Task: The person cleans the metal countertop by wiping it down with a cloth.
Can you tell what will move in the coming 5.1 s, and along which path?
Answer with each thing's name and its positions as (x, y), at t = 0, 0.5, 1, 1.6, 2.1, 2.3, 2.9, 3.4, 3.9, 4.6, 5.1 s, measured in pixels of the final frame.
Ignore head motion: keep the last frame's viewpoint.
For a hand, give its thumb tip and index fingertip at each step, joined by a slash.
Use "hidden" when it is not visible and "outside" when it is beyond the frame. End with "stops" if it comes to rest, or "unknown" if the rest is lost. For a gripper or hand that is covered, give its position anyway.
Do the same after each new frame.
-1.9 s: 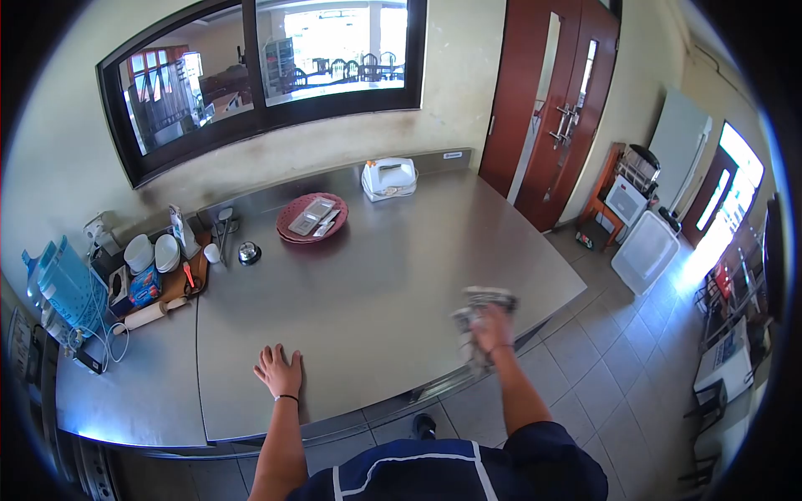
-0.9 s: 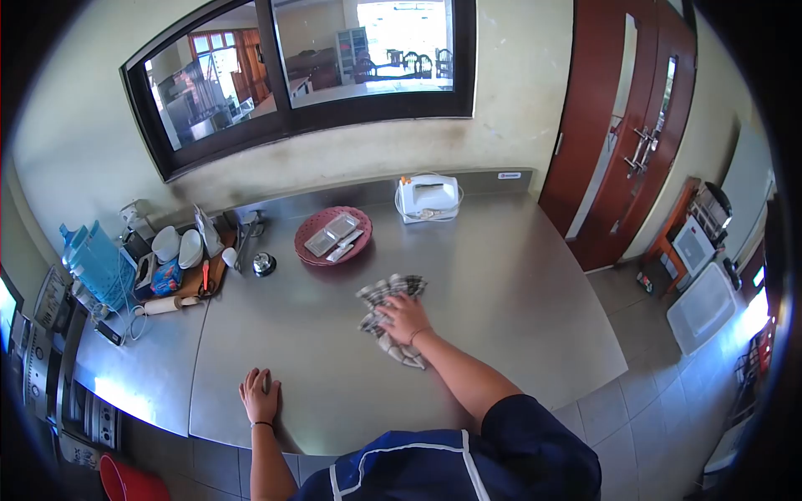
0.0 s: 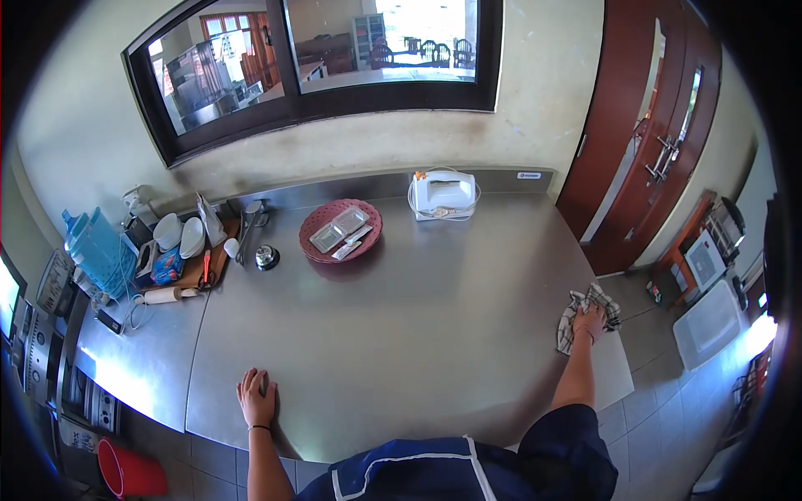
checkered cloth: (585, 316) (432, 351) (399, 311) (584, 313) (363, 392) (393, 362) (585, 347) (321, 376) (183, 361) (264, 366) (288, 368)
right hand: (580, 308)/(591, 302) (420, 366)/(419, 346) (389, 319)/(387, 302) (574, 305)/(587, 298) (361, 417)/(349, 403) (389, 377)/(382, 362) (575, 344)/(589, 332) (329, 374)/(335, 357) (345, 432)/(356, 408) (343, 430)/(357, 407) (343, 426)/(365, 403)

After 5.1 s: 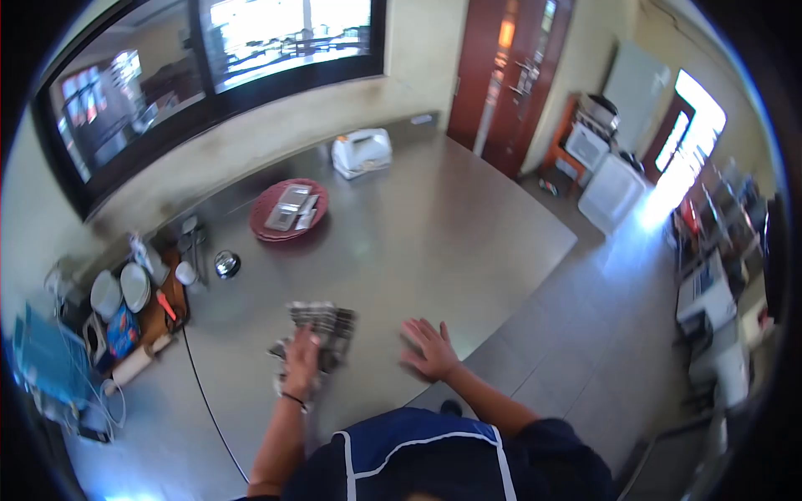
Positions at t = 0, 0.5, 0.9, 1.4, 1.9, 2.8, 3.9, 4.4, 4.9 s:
checkered cloth: (315, 344) (375, 341) (460, 198) (431, 174) (497, 197) (438, 376) (448, 303) (415, 208) (497, 187)
left hand: (315, 339)/(308, 326) (318, 331)/(300, 323) (342, 329)/(309, 325) (369, 330)/(343, 321) (369, 329)/(343, 321) (371, 389)/(355, 378) (373, 369)/(349, 370) (379, 367)/(356, 368) (379, 368)/(356, 369)
right hand: (401, 356)/(405, 325) (361, 362)/(347, 337) (451, 199)/(453, 184) (419, 177)/(419, 167) (491, 195)/(498, 187) (441, 391)/(425, 382) (452, 315)/(434, 308) (411, 210)/(404, 199) (497, 185)/(498, 178)

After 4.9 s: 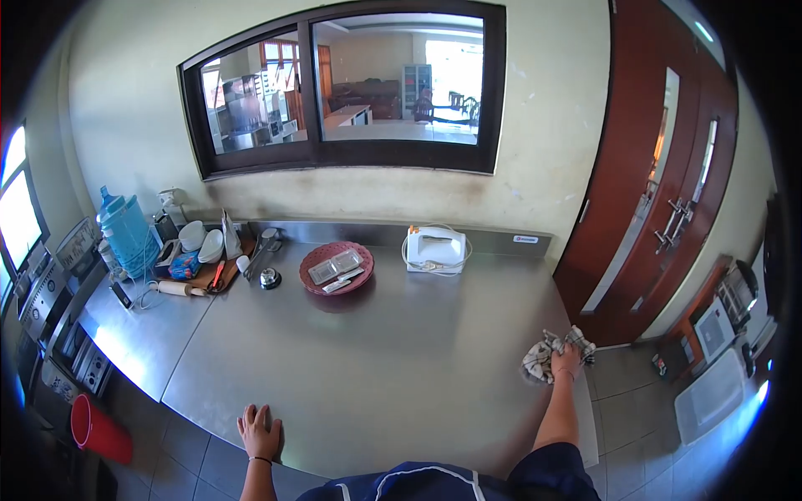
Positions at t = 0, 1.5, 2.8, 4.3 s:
checkered cloth: (556, 356) (254, 424) (183, 347) (250, 377)
left hand: (278, 423)/(265, 409) (223, 447)/(210, 416) (195, 357)/(198, 353) (196, 352)/(201, 343)
right hand: (555, 353)/(565, 345) (260, 417)/(272, 399) (240, 419)/(249, 403) (234, 374)/(242, 361)

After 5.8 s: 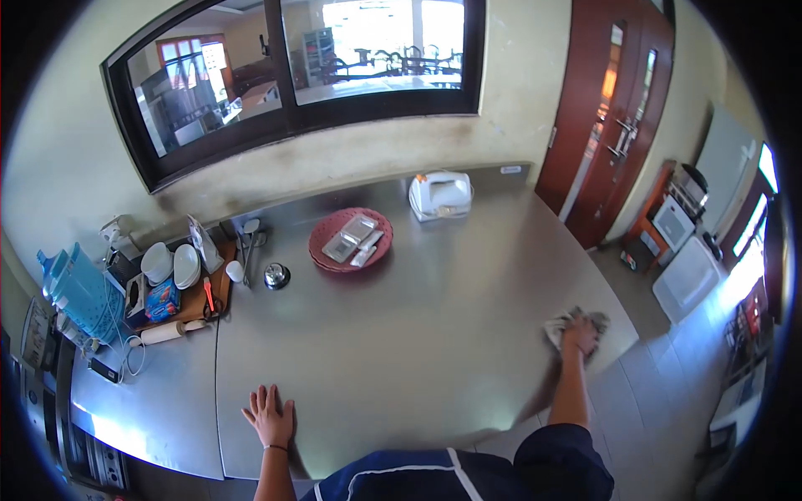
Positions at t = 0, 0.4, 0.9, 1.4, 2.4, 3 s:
checkered cloth: (575, 331) (371, 438) (488, 396) (494, 340) (580, 297) (453, 392)
left hand: (291, 403)/(272, 388) (292, 406)/(273, 388) (293, 406)/(274, 387) (294, 406)/(275, 391) (343, 409)/(320, 394) (442, 409)/(424, 375)
right hand: (572, 324)/(579, 318) (356, 444)/(347, 432) (471, 390)/(478, 379) (482, 341)/(482, 331) (573, 290)/(580, 282) (452, 389)/(442, 366)

